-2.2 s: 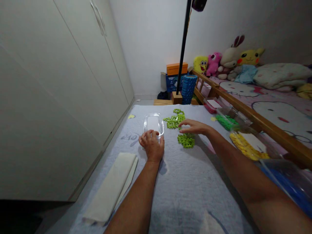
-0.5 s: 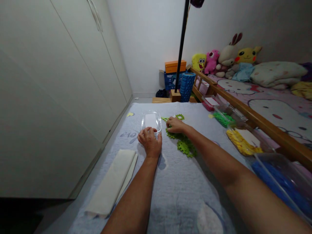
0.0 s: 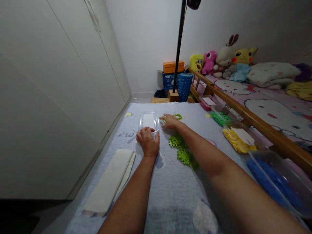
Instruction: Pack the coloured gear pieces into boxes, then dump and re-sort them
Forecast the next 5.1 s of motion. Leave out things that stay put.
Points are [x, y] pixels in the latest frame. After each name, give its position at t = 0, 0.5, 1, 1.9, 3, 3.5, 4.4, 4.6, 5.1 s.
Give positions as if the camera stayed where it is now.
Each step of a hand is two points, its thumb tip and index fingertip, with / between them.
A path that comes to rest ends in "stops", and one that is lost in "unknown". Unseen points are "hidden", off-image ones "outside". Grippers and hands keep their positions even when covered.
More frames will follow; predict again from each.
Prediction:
clear plastic box: [149, 124] [149, 124] [149, 124] [152, 126] [152, 132] [152, 137] [152, 136] [153, 139] [158, 143]
clear lid with white label: [149, 121] [149, 121] [149, 121] [152, 122] [151, 128] [152, 133] [152, 132] [152, 135] [157, 139]
green gear ring: [177, 117] [175, 117] [177, 129] [185, 138] stops
left hand: [156, 133]/[154, 132] [157, 133]/[155, 132] [157, 133]/[155, 132] [159, 135]/[157, 133] [158, 140]/[157, 137] [159, 148]/[156, 146] [158, 147]/[156, 146] [160, 149]/[158, 148] [167, 155]/[165, 154]
right hand: [163, 126]/[161, 120] [175, 122]/[174, 123] [175, 130]/[174, 130] [180, 170]/[177, 145] [201, 141]/[203, 137] [171, 144]/[170, 135] [170, 139]/[173, 130] [177, 142]/[177, 133] [169, 148]/[170, 146]

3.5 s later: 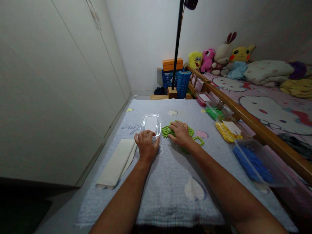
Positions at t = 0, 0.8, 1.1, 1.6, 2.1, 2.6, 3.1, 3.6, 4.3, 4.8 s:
clear plastic box: [151, 127] [151, 127] [153, 129] [157, 132] [157, 132] [158, 132] [158, 132] [158, 133] [158, 133] [161, 132]
clear lid with white label: [151, 124] [151, 124] [152, 126] [156, 129] [157, 129] [157, 129] [158, 129] [157, 129] [157, 126] [154, 126]
left hand: [157, 138]/[155, 136] [157, 137]/[155, 136] [159, 138]/[157, 137] [165, 142]/[162, 142] [165, 144]/[163, 145] [166, 145]/[162, 145] [167, 146]/[162, 145] [167, 145]/[162, 145] [165, 143]/[161, 144] [158, 136]/[155, 139]
right hand: [169, 135]/[168, 128] [167, 131]/[171, 123] [174, 133]/[174, 126] [166, 136]/[167, 136] [170, 126]/[168, 123] [167, 122]/[166, 121] [166, 122]/[168, 120] [170, 128]/[168, 120] [163, 128]/[166, 120] [165, 136]/[161, 132]

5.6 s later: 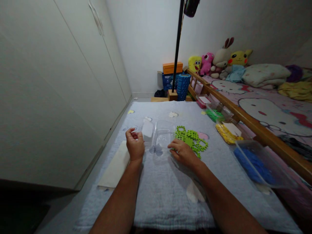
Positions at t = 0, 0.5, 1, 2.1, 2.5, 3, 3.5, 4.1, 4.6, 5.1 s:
green square gear frame: hidden hidden hidden hidden hidden [189, 138] [175, 142] [165, 145] stops
green gear piece: hidden hidden hidden hidden hidden hidden hidden hidden [186, 140] [181, 135]
left hand: [140, 133]/[135, 129] [149, 139]/[146, 132] [153, 143]/[155, 142] [154, 140]/[154, 142] [153, 139]/[156, 137] [158, 140]/[156, 135] [158, 140]/[157, 139] [157, 142]/[154, 138] [157, 144]/[155, 136] [158, 142]/[156, 136]
right hand: [171, 150]/[167, 150] [170, 151]/[171, 153] [171, 148]/[170, 148] [188, 138]/[185, 137] [190, 147]/[190, 142] [189, 136]/[186, 135] [177, 139]/[177, 139] [189, 135]/[187, 134] [183, 142]/[182, 135] [186, 138]/[186, 137]

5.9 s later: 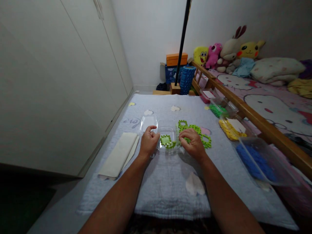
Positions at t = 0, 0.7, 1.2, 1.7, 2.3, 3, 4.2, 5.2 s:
green square gear plate: hidden [182, 141] [182, 141] [181, 131] [169, 144] stops
green gear piece: hidden hidden hidden hidden hidden [185, 139] [165, 141] [164, 143]
right hand: [181, 139]/[179, 142] [186, 139]/[183, 134] [185, 141]/[184, 138] [186, 132]/[187, 129] [177, 136]/[175, 135] [184, 142]/[185, 136] [167, 142]/[163, 141] [199, 131]/[196, 128]

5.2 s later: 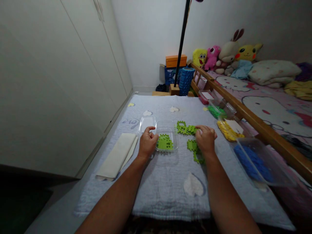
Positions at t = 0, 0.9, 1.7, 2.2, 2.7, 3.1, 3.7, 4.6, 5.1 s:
green gear piece: [195, 131] [195, 135] [165, 140] [165, 140] [165, 140] [165, 140] hidden hidden hidden
green gear piece: [192, 145] [192, 145] [192, 145] [192, 145] [188, 145] [184, 130] [171, 131] [165, 137] [164, 138]
right hand: [197, 132]/[194, 128] [191, 137]/[192, 132] [171, 142]/[171, 136] [189, 142]/[190, 138] [190, 140]/[190, 141] [188, 131]/[188, 130] [173, 131]/[172, 133] [170, 140]/[164, 137] [169, 140]/[163, 135]

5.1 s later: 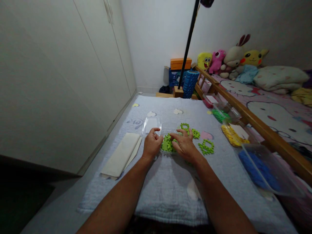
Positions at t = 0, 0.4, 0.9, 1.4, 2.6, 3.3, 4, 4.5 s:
green open gear frame: hidden hidden hidden [191, 158] [168, 133] [168, 133] hidden hidden
green gear plate: [195, 134] [195, 134] [195, 134] [195, 134] hidden [195, 131] [172, 136] [172, 136]
right hand: [173, 142]/[168, 137] [172, 143]/[166, 137] [174, 142]/[169, 140] [189, 159]/[188, 151] [185, 129]/[185, 127] [196, 134]/[196, 128] [185, 130]/[184, 126] [185, 137]/[186, 129]

